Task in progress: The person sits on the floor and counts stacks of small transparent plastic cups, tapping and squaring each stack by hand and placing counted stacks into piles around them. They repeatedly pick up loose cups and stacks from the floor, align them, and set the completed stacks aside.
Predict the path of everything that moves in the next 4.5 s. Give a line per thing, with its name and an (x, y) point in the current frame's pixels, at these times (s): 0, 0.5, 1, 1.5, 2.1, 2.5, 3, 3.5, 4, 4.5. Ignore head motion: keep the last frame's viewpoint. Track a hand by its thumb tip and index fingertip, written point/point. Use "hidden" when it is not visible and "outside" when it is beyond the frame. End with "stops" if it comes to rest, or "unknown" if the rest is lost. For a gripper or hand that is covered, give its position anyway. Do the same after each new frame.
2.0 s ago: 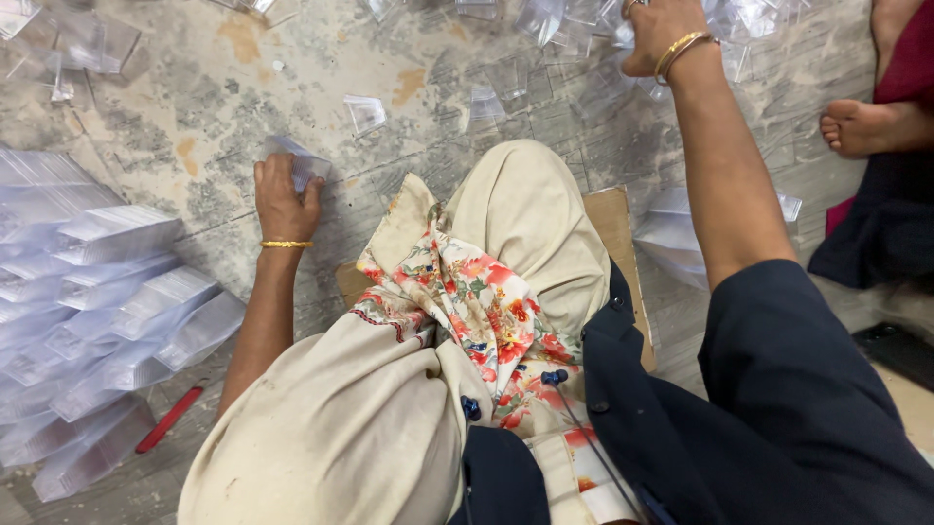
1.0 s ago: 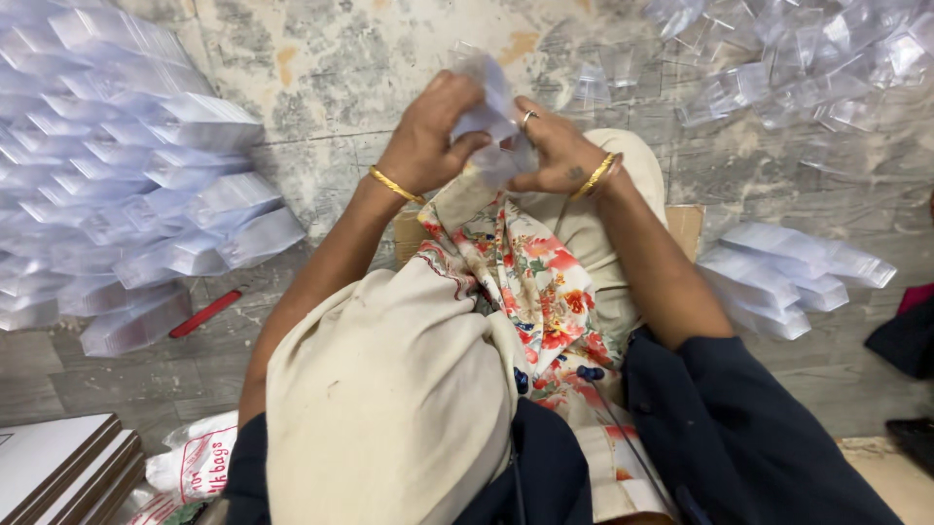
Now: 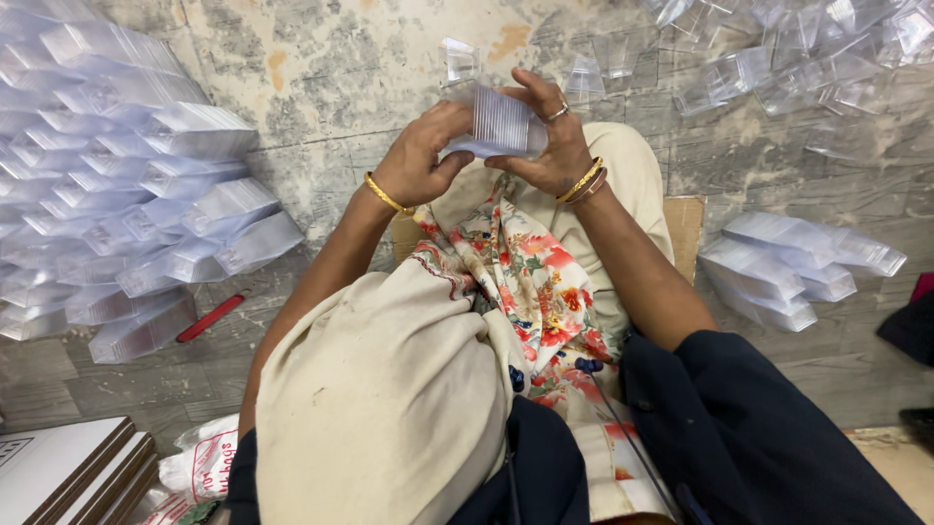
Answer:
stack of clear plastic cups: (499, 122) (580, 90) (627, 82) (542, 89) (524, 96) (518, 98) (508, 112) (515, 109) (508, 113) (510, 104)
single clear plastic cup: (460, 60) (460, 60) (453, 54) (502, 33) hidden hidden hidden hidden hidden hidden
left hand: (467, 160)/(472, 131) (466, 51)/(452, 11) (445, 78)/(462, 32) (487, 135)/(511, 37) (513, 116)/(466, 38) (505, 115)/(502, 100) (474, 87)/(489, 90) (480, 102)/(475, 96) (469, 108)/(474, 109) (433, 82)/(434, 68)
right hand: (489, 165)/(518, 70) (612, 80)/(566, 34) (642, 69)/(589, 40) (528, 114)/(565, 33) (505, 118)/(539, 66) (499, 135)/(532, 72) (498, 153)/(504, 74) (504, 144)/(513, 67) (498, 147)/(500, 74) (498, 133)/(522, 63)

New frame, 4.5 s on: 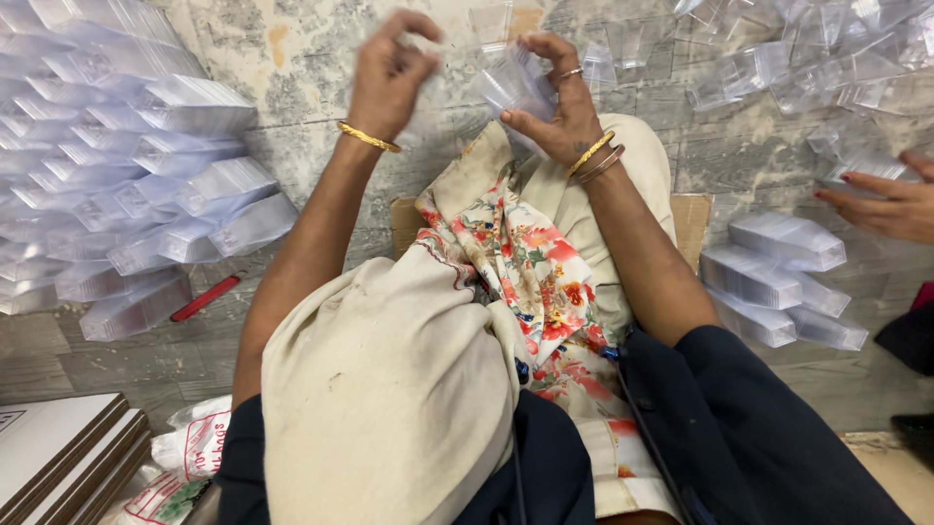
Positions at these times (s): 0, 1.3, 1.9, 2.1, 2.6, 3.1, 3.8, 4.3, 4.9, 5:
stack of clear plastic cups: (518, 90) (521, 106) (535, 102) (536, 105) (523, 107) (520, 139) (639, 117) (876, 163) (843, 173) (733, 184)
small stack of clear plastic cups: hidden (468, 45) (414, 30) stops
single clear plastic cup: hidden hidden hidden hidden (489, 72) (457, 30) outside stops
left hand: (439, 65)/(441, 49) (458, 67)/(453, 74) (499, 79)/(502, 48) (505, 94)/(514, 55) (472, 88)/(483, 42) (431, 50)/(424, 14) (475, 108)/(477, 72) (477, 106)/(483, 85) (508, 129)/(513, 96) (546, 177)/(556, 131)
right hand: (504, 121)/(532, 48) (510, 119)/(520, 70) (520, 114)/(531, 63) (517, 115)/(528, 64) (505, 124)/(510, 74) (501, 118)/(520, 86) (657, 105)/(682, 87) (918, 141)/outside (844, 123)/(869, 104) (712, 150)/(754, 87)

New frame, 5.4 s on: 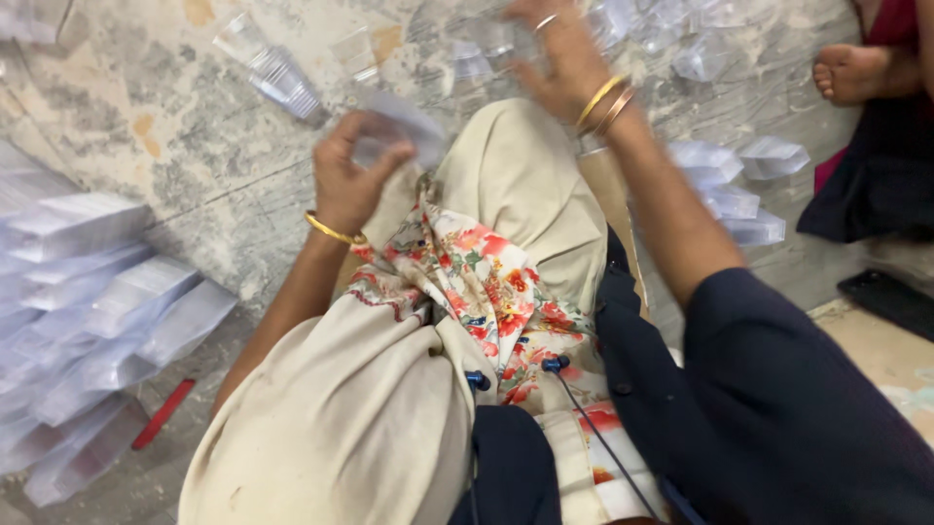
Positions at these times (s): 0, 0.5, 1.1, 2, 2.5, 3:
stack of clear plastic cups: (400, 128) (329, 83) (424, 152) (331, 137) stops
few nested clear plastic cups: (552, 30) (517, 26) (433, 136) hidden hidden hidden
left hand: (413, 150)/(398, 136) (352, 94)/(334, 87) (429, 186)/(417, 137) (344, 164)/(345, 149) (342, 169)/(340, 154) (342, 165)/(341, 156)
right hand: (520, 70)/(510, 11) (532, 58)/outside (428, 156)/(410, 100) (661, 35)/(676, 30) (723, 53)/(750, 28) outside/(664, 0)

